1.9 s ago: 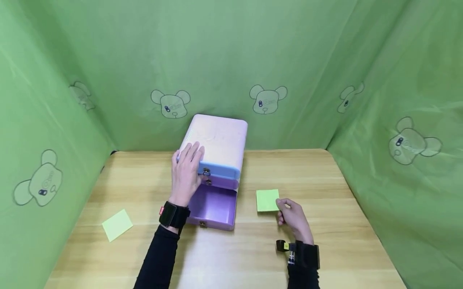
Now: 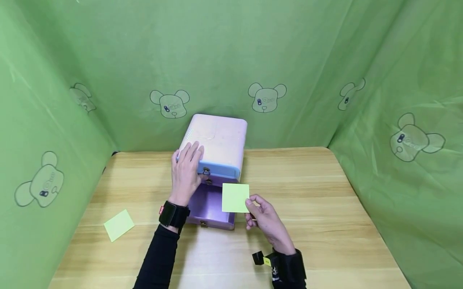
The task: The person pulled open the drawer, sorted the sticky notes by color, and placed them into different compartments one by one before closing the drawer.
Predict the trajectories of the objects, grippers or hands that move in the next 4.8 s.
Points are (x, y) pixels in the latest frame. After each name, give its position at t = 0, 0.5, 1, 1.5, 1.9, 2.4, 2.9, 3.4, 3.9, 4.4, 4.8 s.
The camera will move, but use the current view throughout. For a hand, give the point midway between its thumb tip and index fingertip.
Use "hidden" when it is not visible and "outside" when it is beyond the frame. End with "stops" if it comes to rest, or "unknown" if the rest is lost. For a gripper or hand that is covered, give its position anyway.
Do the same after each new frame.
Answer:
green sticky note pad: (236, 197) (224, 201) (214, 201) (210, 199) (209, 198) (208, 200) (207, 201) (208, 202) stops
right hand: (256, 203) (245, 205) (235, 207) (230, 206) (228, 205) (226, 205) (223, 206) (224, 206) (229, 207) stops

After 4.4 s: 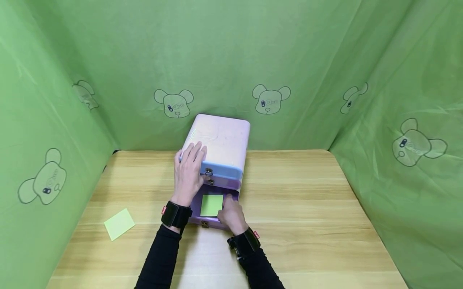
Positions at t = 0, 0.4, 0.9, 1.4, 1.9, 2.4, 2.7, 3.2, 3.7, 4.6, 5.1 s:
left hand: (218, 162) (218, 162) (217, 162) (217, 162) (220, 162) (221, 163) (221, 162) (217, 165) (189, 179) (147, 206) (140, 214)
right hand: (235, 208) (232, 208) (233, 194) (239, 167) (235, 159) stops

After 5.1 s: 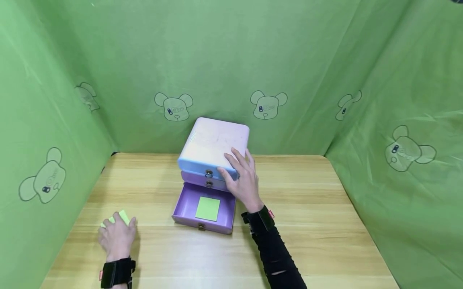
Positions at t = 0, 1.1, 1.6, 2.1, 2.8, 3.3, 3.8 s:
green sticky note pad: (116, 222) (117, 223) (124, 223) (125, 224) (128, 224) (132, 221) (134, 216)
left hand: (138, 215) (131, 224) (137, 226) (140, 226) (132, 220) (132, 215) (136, 213)

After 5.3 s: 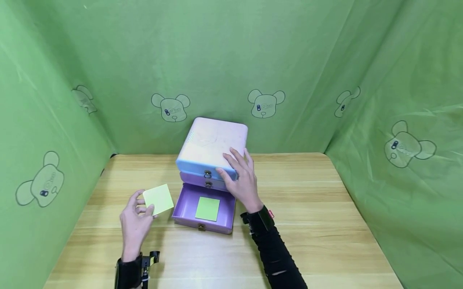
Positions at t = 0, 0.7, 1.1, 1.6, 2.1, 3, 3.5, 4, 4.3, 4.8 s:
green sticky note pad: (158, 200) (175, 197) (182, 198) (189, 201) (197, 204) (204, 208) (208, 208) stops
left hand: (162, 198) (179, 193) (186, 194) (193, 196) (202, 198) (212, 200) (215, 201) (216, 202) (216, 204) (213, 205)

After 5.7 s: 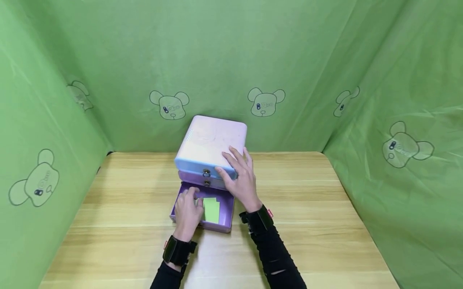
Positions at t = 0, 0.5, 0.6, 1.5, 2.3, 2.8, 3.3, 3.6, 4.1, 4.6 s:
green sticky note pad: (207, 209) (207, 209) (207, 209) (207, 209) (208, 203) (210, 193) (211, 190) (212, 189) hidden hidden
purple plastic drawer: (204, 208) (204, 208) (204, 208) (203, 208) (205, 204) (206, 198) (207, 194) stops
left hand: (212, 194) (216, 204) (219, 211) (225, 233) (227, 226) (228, 216) (229, 209) (230, 206) (231, 203) (231, 201)

